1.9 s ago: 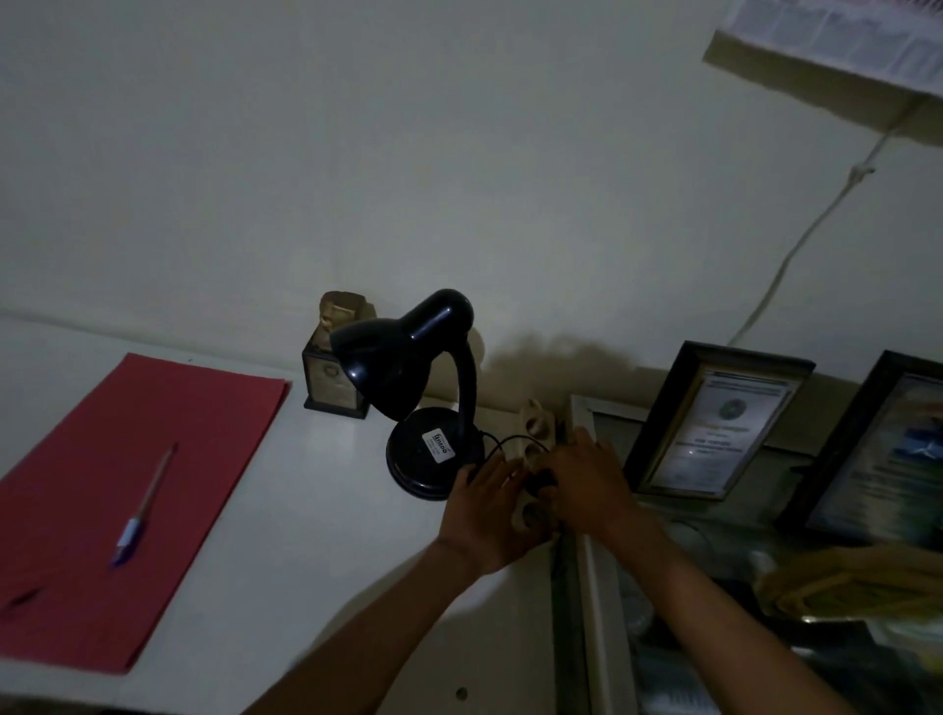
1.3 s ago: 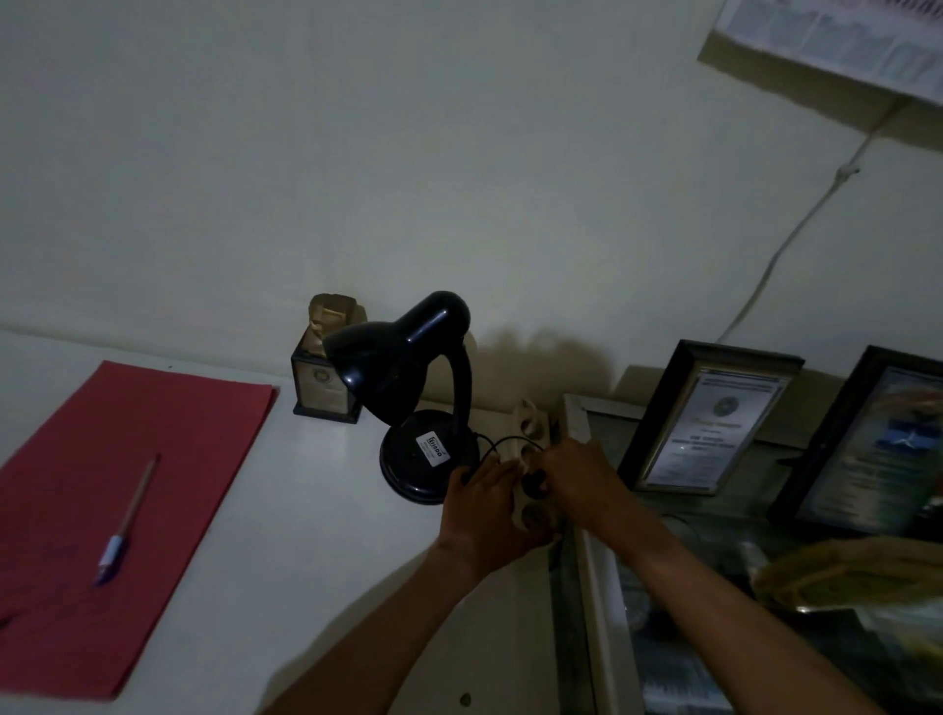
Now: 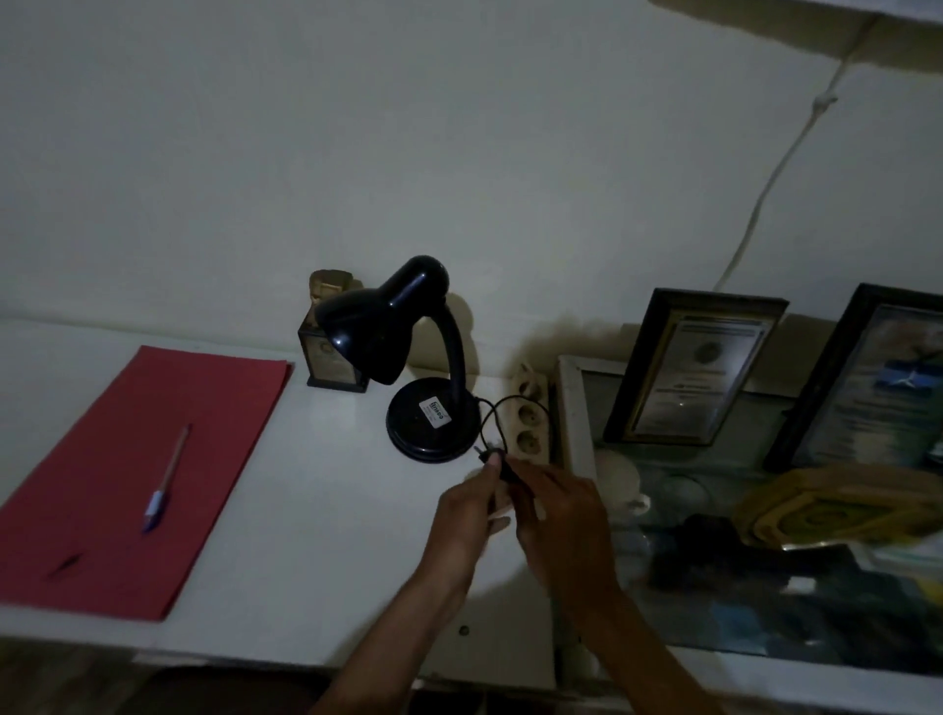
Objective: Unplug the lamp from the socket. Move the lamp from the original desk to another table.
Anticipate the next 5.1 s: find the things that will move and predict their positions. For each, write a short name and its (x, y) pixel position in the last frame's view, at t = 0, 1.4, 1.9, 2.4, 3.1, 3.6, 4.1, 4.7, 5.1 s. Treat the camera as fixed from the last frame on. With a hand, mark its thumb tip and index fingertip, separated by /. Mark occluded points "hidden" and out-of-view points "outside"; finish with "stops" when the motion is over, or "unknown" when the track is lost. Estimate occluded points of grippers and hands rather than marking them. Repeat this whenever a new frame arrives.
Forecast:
black desk lamp: (401, 332) (401, 332) (401, 332) (402, 345) (399, 344) (380, 345) (376, 339) (404, 556) outside
black lamp plug with cord: (497, 461) (463, 429) (374, 458) (311, 437) (375, 419) (372, 425) (361, 462) (380, 699) outside
left hand: (500, 461)/(523, 478) (461, 414)/(498, 433) (394, 458)/(398, 460) (323, 444)/(317, 432) (379, 429)/(382, 408) (380, 429)/(384, 408) (354, 481)/(370, 443) outside/(387, 652) outside
right hand: (510, 494)/(507, 461) (458, 497)/(443, 507) (444, 471)/(441, 442) (418, 441)/(449, 382) (393, 452)/(459, 388) (383, 456)/(448, 413) (364, 490)/(447, 426) outside/(496, 611) outside

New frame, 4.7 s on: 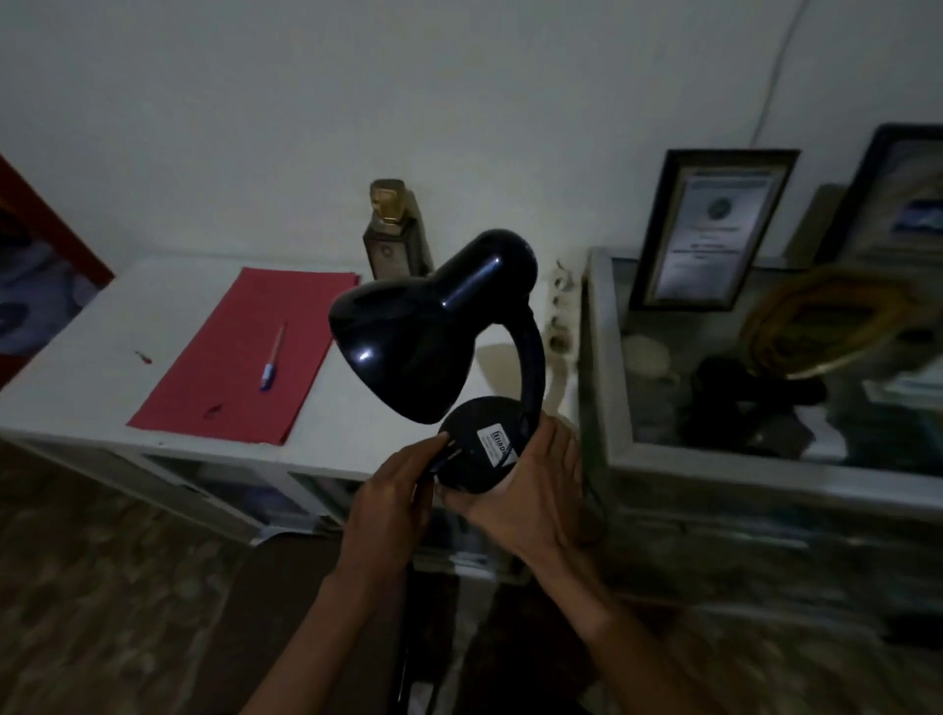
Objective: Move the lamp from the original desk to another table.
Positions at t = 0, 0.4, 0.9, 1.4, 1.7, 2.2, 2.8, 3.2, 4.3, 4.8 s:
black desk lamp: (449, 342) (589, 530) hidden hidden hidden hidden hidden hidden hidden hidden
black lamp plug with cord: (439, 461) (520, 634) outside hidden hidden hidden hidden hidden hidden hidden
left hand: (427, 483)/(443, 435) (498, 651)/(534, 608) outside unknown
right hand: (439, 488)/(526, 416) (504, 674)/(642, 634) outside unknown

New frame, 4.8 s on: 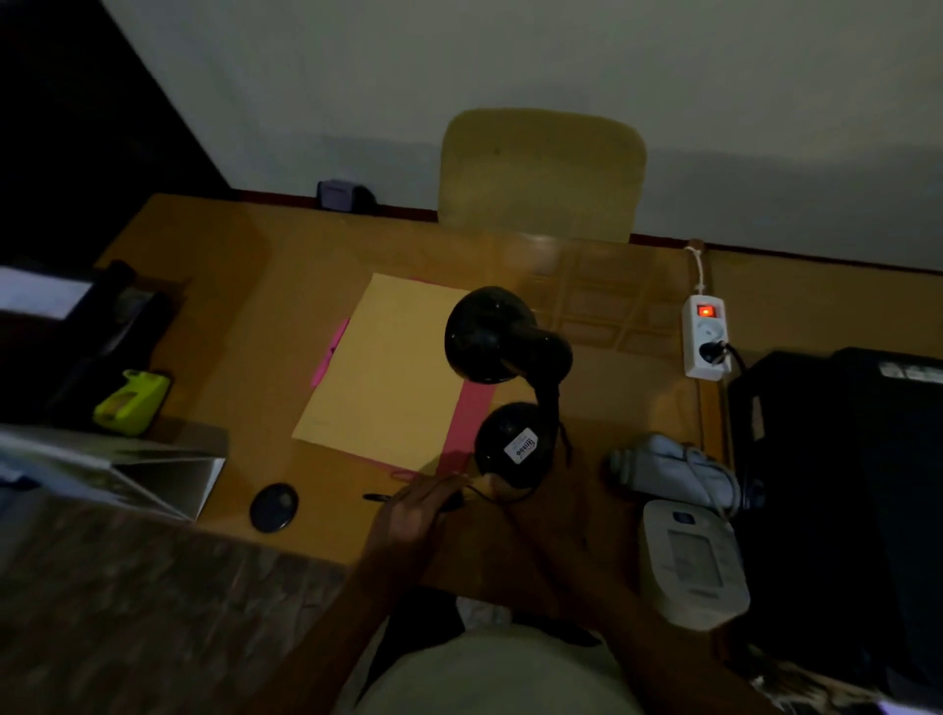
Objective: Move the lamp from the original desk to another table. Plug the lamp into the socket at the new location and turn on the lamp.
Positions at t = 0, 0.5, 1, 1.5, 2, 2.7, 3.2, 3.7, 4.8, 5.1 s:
black lamp plug with cord: hidden (475, 519) (547, 527) (688, 452) (751, 299) (868, 202) (798, 257) (748, 307) (717, 324) (718, 325)

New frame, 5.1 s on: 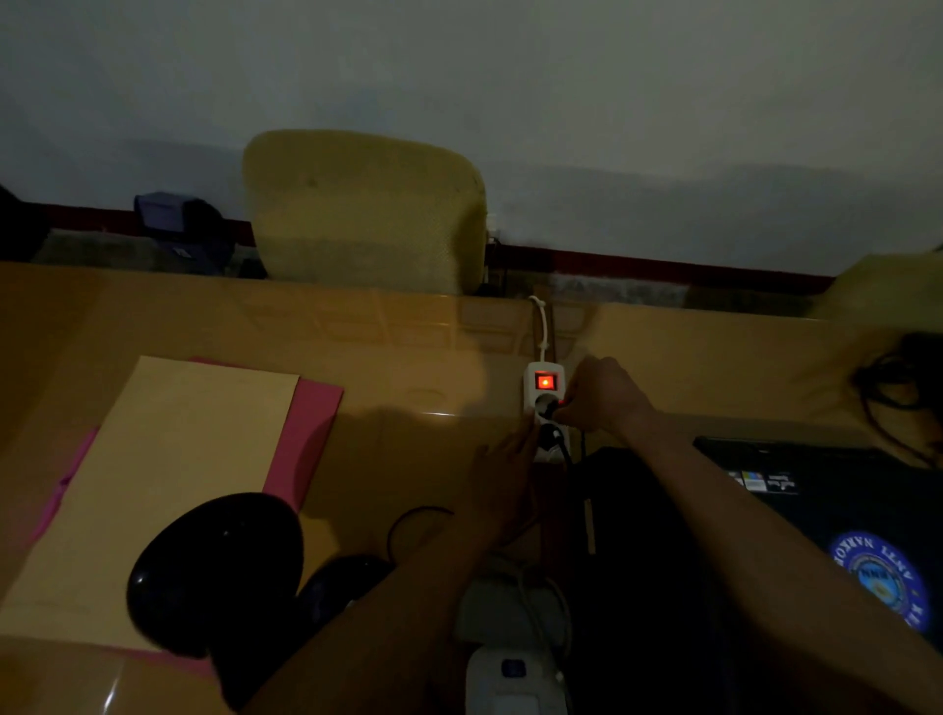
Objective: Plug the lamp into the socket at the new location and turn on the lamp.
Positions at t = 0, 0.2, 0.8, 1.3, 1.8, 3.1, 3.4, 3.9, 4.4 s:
black desk lamp: (258, 607) (258, 607) (258, 607) (258, 607) (258, 607) (278, 610) (290, 586) (295, 628) (293, 629)
black lamp plug with cord: (551, 407) (550, 407) (550, 407) (548, 404) (551, 402) (540, 430) stops
left hand: (520, 479)/(532, 416) (516, 472)/(535, 412) (528, 471)/(536, 415) (528, 473)/(538, 420) (543, 479)/(532, 420) outside/(326, 682) outside/(308, 591) outside/(305, 641) outside/(314, 647)
right hand: (551, 411)/(578, 399) (548, 412)/(578, 397) (550, 416)/(580, 395) (543, 412)/(573, 414) (546, 410)/(553, 407) (383, 677)/(338, 621) outside/(358, 616) outside/(368, 650) outside/(375, 639)

